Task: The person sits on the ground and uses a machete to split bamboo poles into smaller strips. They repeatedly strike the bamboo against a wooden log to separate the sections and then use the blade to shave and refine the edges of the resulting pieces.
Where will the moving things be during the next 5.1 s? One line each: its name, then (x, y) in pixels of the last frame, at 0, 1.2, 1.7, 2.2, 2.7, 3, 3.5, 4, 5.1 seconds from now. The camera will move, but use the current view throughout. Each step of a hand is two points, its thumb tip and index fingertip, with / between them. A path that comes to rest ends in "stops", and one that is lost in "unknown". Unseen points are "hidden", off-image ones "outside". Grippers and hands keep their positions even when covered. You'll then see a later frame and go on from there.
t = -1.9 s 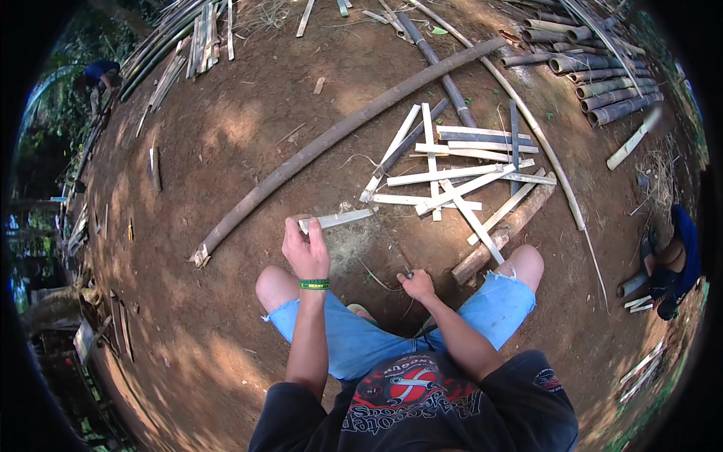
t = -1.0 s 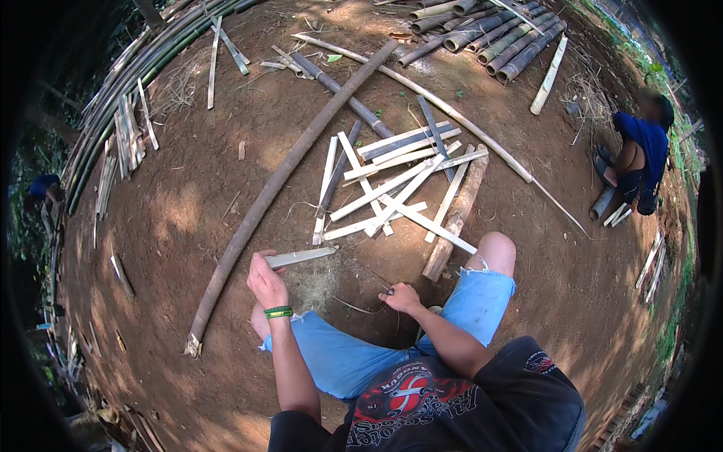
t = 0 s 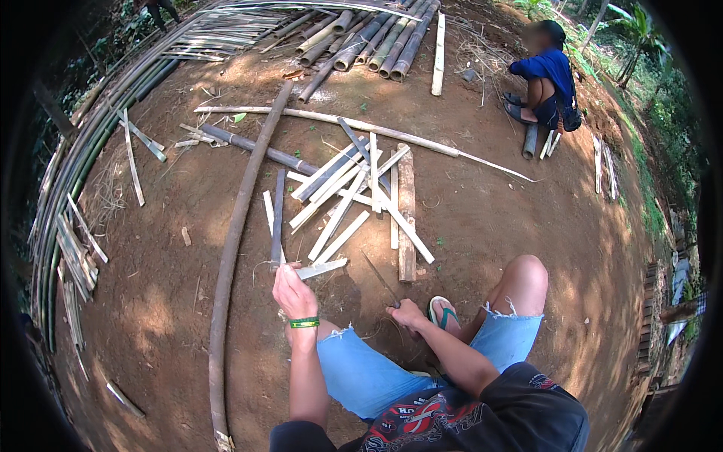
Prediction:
machete: (382, 280) (384, 276) (364, 275) (355, 285) (317, 296) (321, 295) (337, 289) (362, 287) (350, 281)
flat bamboo strip with gray-green back: (317, 269) (329, 281) (334, 279) (335, 282) (338, 286) (339, 288) (333, 286) stops
left hand: (283, 266)/(295, 267) (285, 292)/(297, 284) (299, 289)/(313, 281) (304, 295)/(311, 293) (314, 306)/(320, 302) (314, 308)/(322, 305) (306, 302)/(312, 297) (304, 299)/(312, 295) (298, 298)/(304, 301)
right hand: (388, 309)/(398, 315) (387, 309)/(397, 320) (382, 309)/(398, 316) (378, 313)/(389, 315) (377, 321)/(386, 321) (374, 318)/(381, 317) (381, 315)/(386, 313) (384, 313)/(391, 315) (377, 310)/(383, 312)

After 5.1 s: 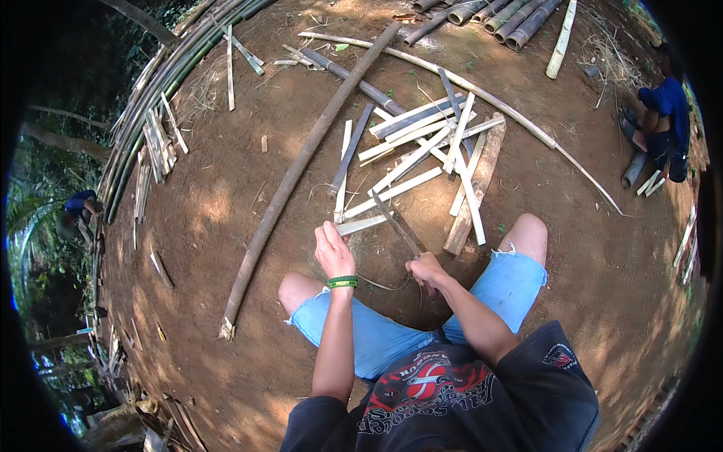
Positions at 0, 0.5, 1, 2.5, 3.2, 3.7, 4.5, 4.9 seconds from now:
machete: (396, 228) (384, 224) (409, 240) (343, 232) (390, 230) (404, 236) (372, 239) (393, 236)
flat bamboo strip with gray-green back: (360, 225) (367, 222) (360, 225) (370, 230) (355, 235) (366, 226) (373, 233) (364, 237)
left hand: (326, 223)/(335, 228) (325, 223)/(333, 232) (324, 223)/(337, 222) (346, 253)/(344, 242) (331, 253)/(332, 242) (357, 237)/(348, 233) (364, 255)/(360, 256) (352, 249)/(351, 252)
right hand: (409, 266)/(415, 271) (412, 267)/(418, 269) (422, 276)/(425, 282) (384, 285)/(391, 288) (400, 268)/(407, 269) (421, 269)/(426, 271) (416, 274)/(422, 272) (422, 270)/(430, 273)

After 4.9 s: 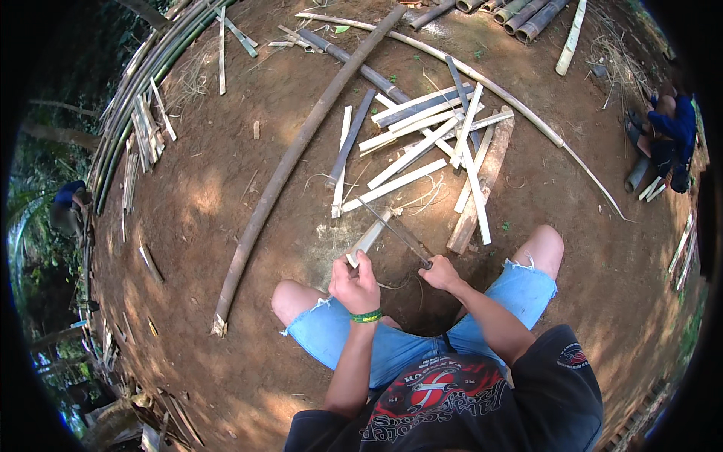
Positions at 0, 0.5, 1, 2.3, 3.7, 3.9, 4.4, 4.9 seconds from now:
machete: (394, 231) (420, 215) (370, 223) (350, 230) (403, 223) (382, 224) (370, 239) (366, 250)
flat bamboo strip with gray-green back: (369, 237) (347, 197) (378, 232) (380, 233) (379, 232) (376, 232) (375, 238) (372, 238)
left hand: (355, 250)/(354, 253) (311, 222)/(307, 212) (363, 249)/(360, 241) (370, 250)/(365, 245) (354, 260)/(354, 252) (351, 261)/(349, 252) (349, 271)/(347, 262) (346, 270)/(343, 262)
right hand: (424, 268)/(432, 271) (423, 267)/(429, 277) (414, 290)/(426, 292) (417, 281)/(424, 279) (430, 262)/(436, 262) (425, 269)/(431, 268) (408, 284)/(416, 284) (408, 278)/(416, 278)

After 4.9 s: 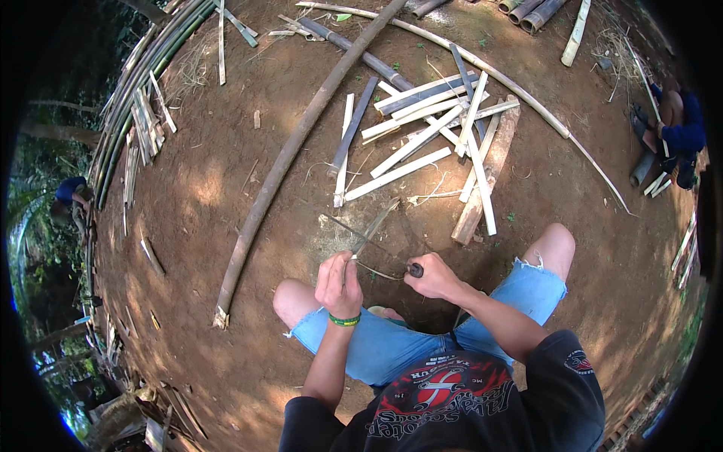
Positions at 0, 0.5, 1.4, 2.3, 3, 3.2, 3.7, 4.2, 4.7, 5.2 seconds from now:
machete: (368, 241) (415, 213) (409, 204) (322, 280) (332, 304) (327, 224) (332, 254) (329, 203) (331, 165) (322, 290)
flat bamboo strip with gray-green back: (374, 228) (371, 229) (367, 246) (341, 194) (340, 202) (357, 215) (353, 218) (367, 246) (342, 236) (328, 213)
left hand: (347, 262)/(344, 254) (339, 261)/(335, 254) (347, 284)/(341, 269) (353, 242)/(363, 232) (355, 254)/(358, 235) (368, 267)/(372, 243) (369, 272)/(373, 247) (376, 302)/(382, 276) (358, 294)/(366, 265) (347, 266)/(348, 241)
right hand: (412, 270)/(420, 269) (441, 258)/(447, 257) (423, 248)/(434, 255) (404, 268)/(411, 254) (410, 270)/(411, 257) (409, 241)/(413, 229) (414, 244)/(417, 228) (405, 211)/(409, 198) (395, 180)/(401, 172) (401, 265)/(404, 252)

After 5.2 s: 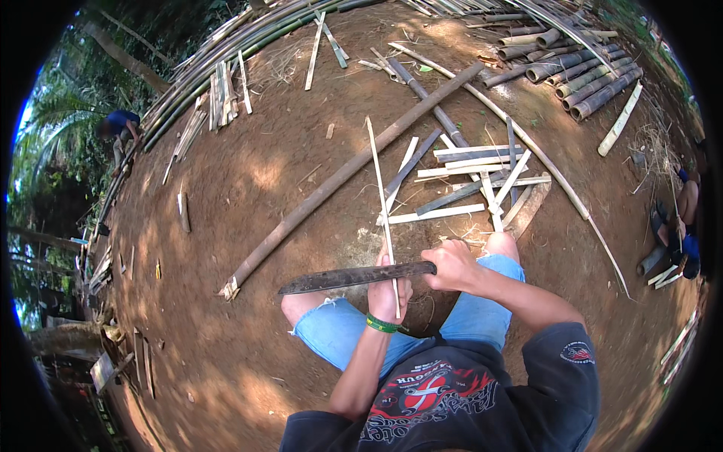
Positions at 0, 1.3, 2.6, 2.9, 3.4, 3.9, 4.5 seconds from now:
machete: (356, 276) (377, 255) (435, 165) (402, 210) (388, 231) (389, 226) (395, 183)
flat bamboo strip with gray-green back: (384, 215) (403, 236) (397, 220) (392, 236) (405, 201) (420, 200) (405, 207)
left hand: (386, 259)/(391, 242) (401, 280)/(411, 264) (392, 239)/(397, 245) (394, 254)/(401, 253) (402, 226)/(410, 224) (413, 239)/(416, 226) (395, 243)/(402, 229)
right hand: (426, 273)/(430, 265) (443, 245)/(443, 236) (465, 209)/(470, 220) (439, 239)/(437, 237) (433, 237)/(452, 234) (434, 237)/(458, 237) (428, 209)/(454, 211)

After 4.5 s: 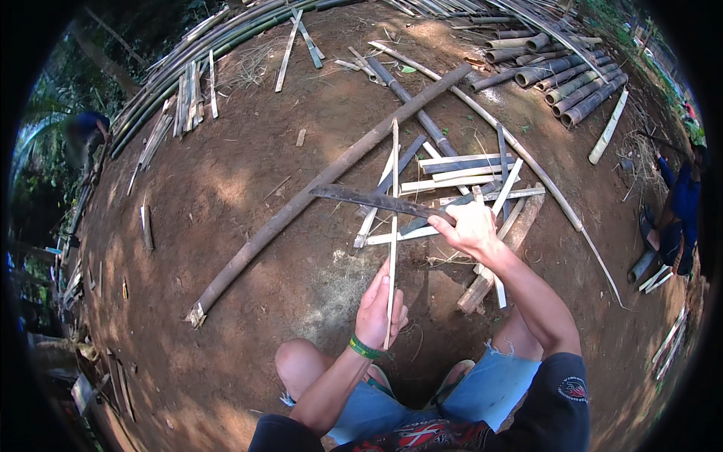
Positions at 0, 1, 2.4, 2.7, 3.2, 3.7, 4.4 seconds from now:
machete: (381, 202) (459, 167) (373, 250) (437, 162) (388, 239) (461, 178) (419, 189)
flat bamboo strip with gray-green back: (394, 233) (388, 282) (394, 219) (403, 265) (400, 266) (387, 287) (338, 243)
left hand: (383, 279)/(390, 259) (378, 330)/(394, 315) (389, 298)/(385, 274) (400, 330)/(400, 314) (404, 320)/(403, 321) (388, 340)/(387, 342) (383, 264)/(379, 251)
right hand: (423, 235)/(452, 236) (472, 181)/(482, 208) (427, 248)/(444, 246) (469, 200)/(474, 216) (438, 245)/(452, 237) (471, 203)/(476, 226) (437, 261)/(439, 261)

